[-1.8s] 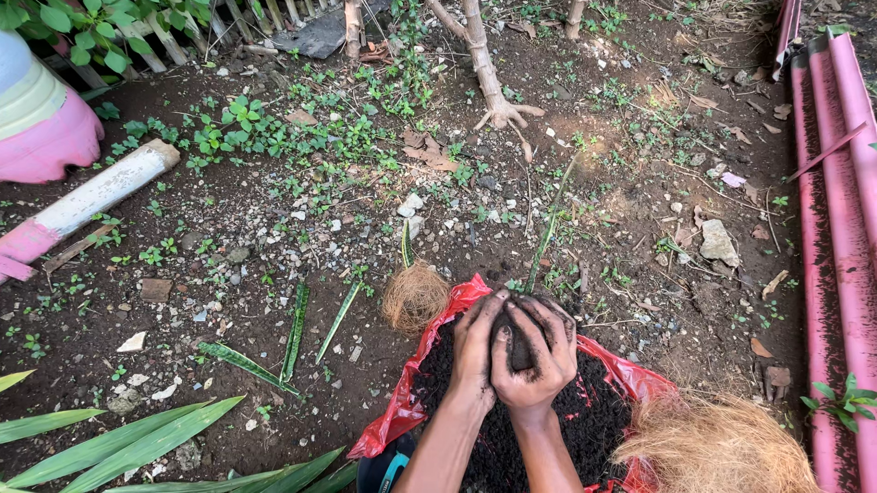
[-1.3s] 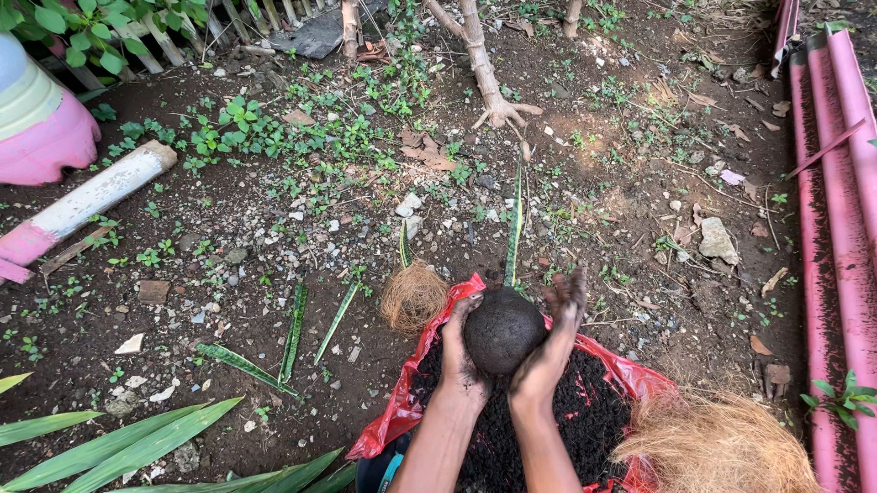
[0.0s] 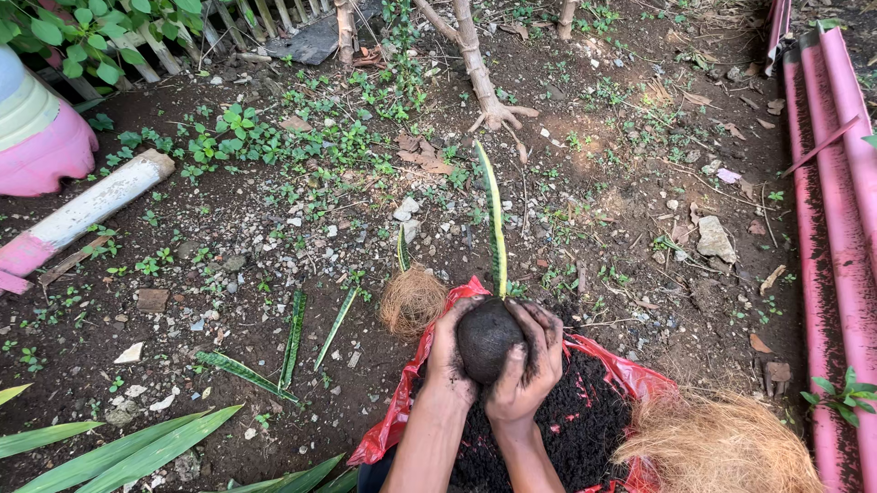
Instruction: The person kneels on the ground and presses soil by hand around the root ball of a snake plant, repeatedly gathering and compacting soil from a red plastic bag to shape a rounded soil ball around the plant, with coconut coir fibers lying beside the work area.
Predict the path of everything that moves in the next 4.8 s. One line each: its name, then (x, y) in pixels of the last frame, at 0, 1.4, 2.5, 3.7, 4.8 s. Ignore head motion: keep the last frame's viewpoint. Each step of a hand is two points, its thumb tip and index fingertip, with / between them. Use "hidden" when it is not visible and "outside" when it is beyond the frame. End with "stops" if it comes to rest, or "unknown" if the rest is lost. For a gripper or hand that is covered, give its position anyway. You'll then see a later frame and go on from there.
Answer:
soil ball with snake plant: (489, 340) (499, 329) (486, 325) (496, 329) (493, 318)
left hand: (466, 300)/(486, 300) (465, 298)/(492, 293) (451, 298)/(477, 290) (496, 304)/(485, 284) (476, 298)/(470, 282)
right hand: (517, 344)/(514, 309) (537, 338)/(536, 288) (500, 322)/(502, 294) (537, 309)/(524, 300) (536, 307)/(523, 298)

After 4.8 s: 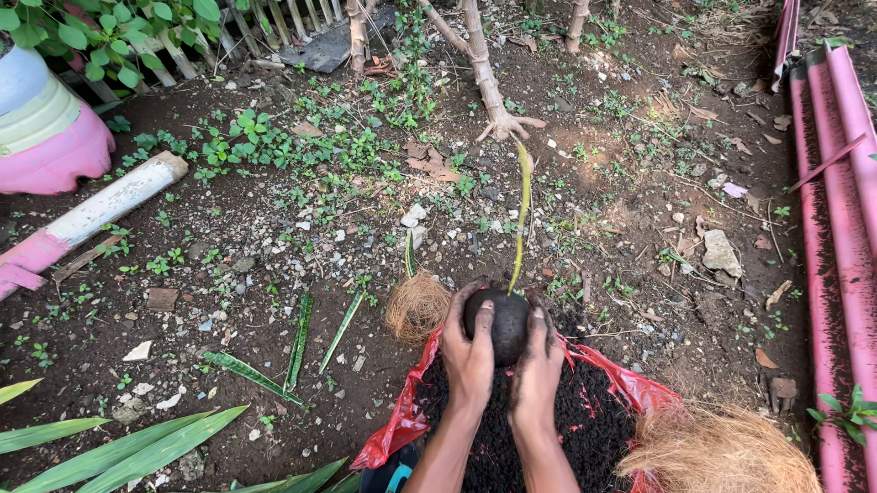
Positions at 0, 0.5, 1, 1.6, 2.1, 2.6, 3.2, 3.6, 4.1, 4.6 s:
soil ball with snake plant: (500, 326) (518, 344) (495, 327) (458, 313) (446, 311) (455, 318) stops
left hand: (484, 306)/(478, 290) (500, 315)/(508, 310) (485, 306)/(478, 296) (428, 295)/(444, 289) (422, 292)/(431, 286) (432, 296)/(440, 290) stops
right hand: (544, 317)/(531, 307) (532, 338)/(539, 317) (547, 303)/(537, 294) (469, 355)/(497, 330) (438, 397)/(468, 344) (457, 422)/(465, 384) (495, 420)/(494, 377) (464, 397)/(487, 363) (496, 405)/(499, 384) (494, 441)/(496, 404)

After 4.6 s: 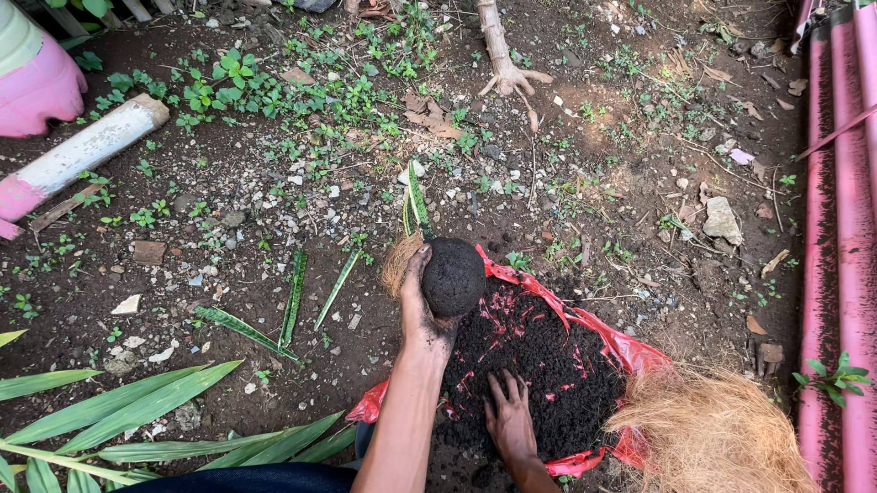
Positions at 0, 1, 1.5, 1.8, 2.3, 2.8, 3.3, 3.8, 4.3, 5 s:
soil ball with snake plant: (452, 277) (450, 275) (457, 279) (461, 282) (467, 286) (467, 285) (469, 286) (477, 288) (483, 303) (481, 304)
handful of dark soil: hidden (534, 330) (529, 330) (532, 327) (547, 328) (563, 324) (556, 316) (567, 322) (571, 328) (558, 325)
left hand: (423, 252)/(438, 247) (418, 251)/(434, 245) (426, 253)/(441, 247) (429, 256)/(447, 248) (437, 259)/(457, 253) (436, 258)/(455, 251) (440, 259)/(457, 254) (437, 263)/(468, 255) (445, 273)/(469, 268) (443, 273)/(460, 268)
right hand: (484, 395)/(488, 361) (533, 319)/(534, 298) (535, 293)/(539, 297) (547, 295)/(541, 300) (572, 287)/(559, 308) (592, 294)/(575, 311) (588, 286)/(569, 303) (593, 289)/(581, 313) (598, 286)/(584, 309) (586, 285)/(573, 302)

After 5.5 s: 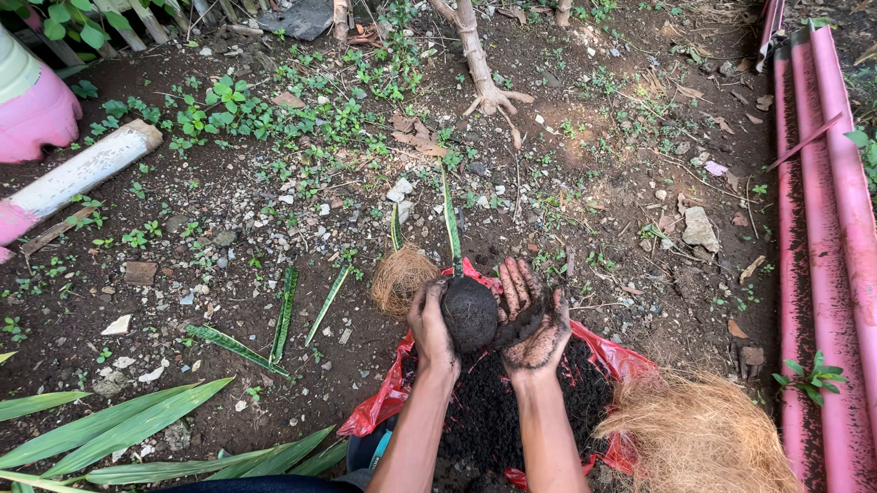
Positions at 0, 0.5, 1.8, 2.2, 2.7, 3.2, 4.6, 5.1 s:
soil ball with snake plant: (469, 315) (477, 315) (472, 290) (480, 305) (492, 307) (498, 301) (502, 306) (502, 308)
left hand: (432, 285)/(445, 280) (453, 288)/(457, 284) (494, 291)/(468, 263) (506, 300)/(476, 267) (512, 312)/(488, 272) (525, 321)/(493, 266) (520, 314)/(500, 274) (500, 294)/(491, 270)
right hand: (561, 286)/(520, 260) (538, 297)/(505, 277) (508, 293)/(519, 247) (541, 286)/(554, 246) (575, 279)/(554, 248) (559, 273)/(545, 241) (571, 278)/(546, 259) (554, 276)/(513, 277)

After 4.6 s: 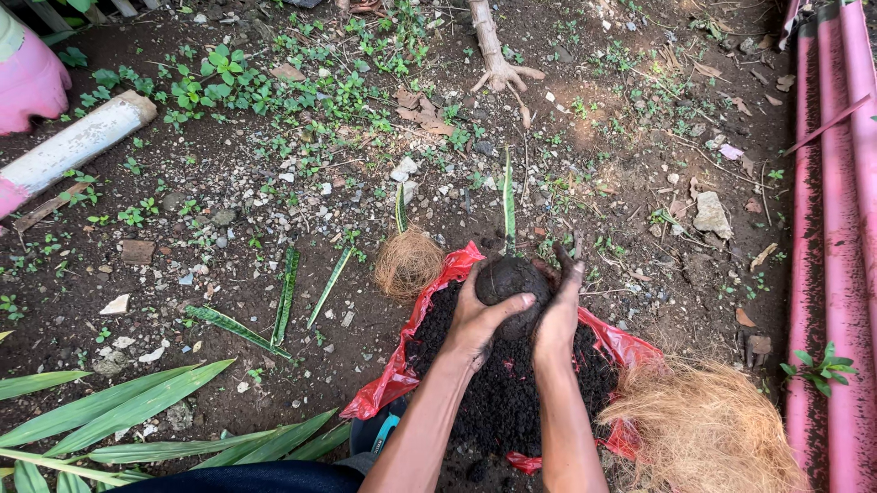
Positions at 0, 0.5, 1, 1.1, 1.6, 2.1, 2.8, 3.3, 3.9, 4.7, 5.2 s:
soil ball with snake plant: (510, 294) (509, 296) (510, 306) (506, 304) (504, 305) (505, 301) (496, 298) (484, 296) (482, 300) (477, 296) (485, 287)
left hand: (529, 304)/(508, 262) (509, 283)/(499, 257) (512, 280)/(510, 272) (504, 275)/(504, 269) (500, 276)/(498, 269) (501, 272)/(499, 265) (477, 259)/(485, 255) (458, 259)/(474, 252) (453, 263)/(485, 261) stops
right hand: (582, 267)/(555, 246) (564, 265)/(521, 264) (567, 276)/(528, 270) (561, 272)/(519, 268) (544, 272)/(510, 280) (554, 269)/(522, 264) (561, 270)/(545, 232) (509, 283)/(530, 230) (496, 294)/(495, 272) (501, 288)/(497, 266) (516, 281)/(512, 251)

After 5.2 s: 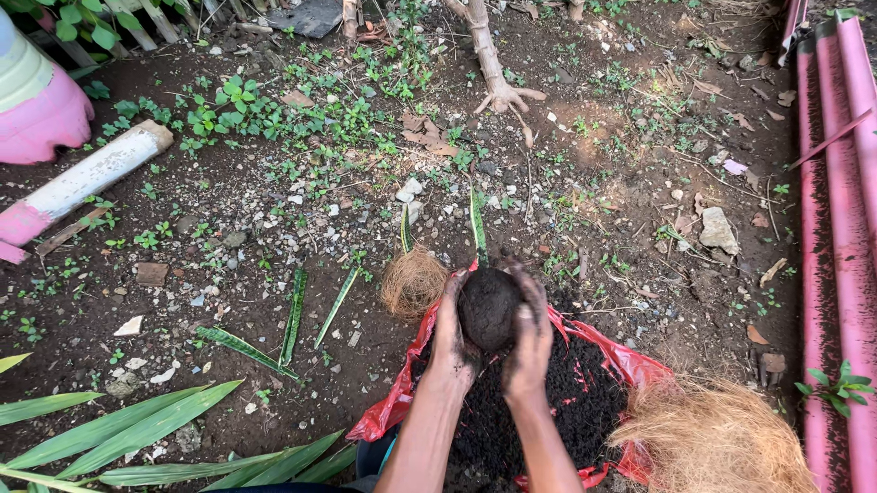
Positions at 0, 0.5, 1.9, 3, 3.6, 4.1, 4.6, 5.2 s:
soil ball with snake plant: (489, 308) (480, 311) (472, 307) (466, 306) (471, 309) (469, 306) (487, 313) (511, 330)
left hand: (456, 281)/(486, 278) (478, 290)/(481, 277) (477, 297)/(459, 275) (446, 285)/(447, 273) (435, 284)/(462, 274) (433, 284)/(465, 276) (478, 287)/(471, 275) (502, 297)/(506, 292)
right hand: (520, 303)/(516, 273) (501, 307)/(502, 278) (508, 301)/(501, 285) (486, 295)/(487, 275) (506, 299)/(497, 286) (501, 297)/(496, 276) (545, 300)/(516, 294) (539, 293)/(517, 301)

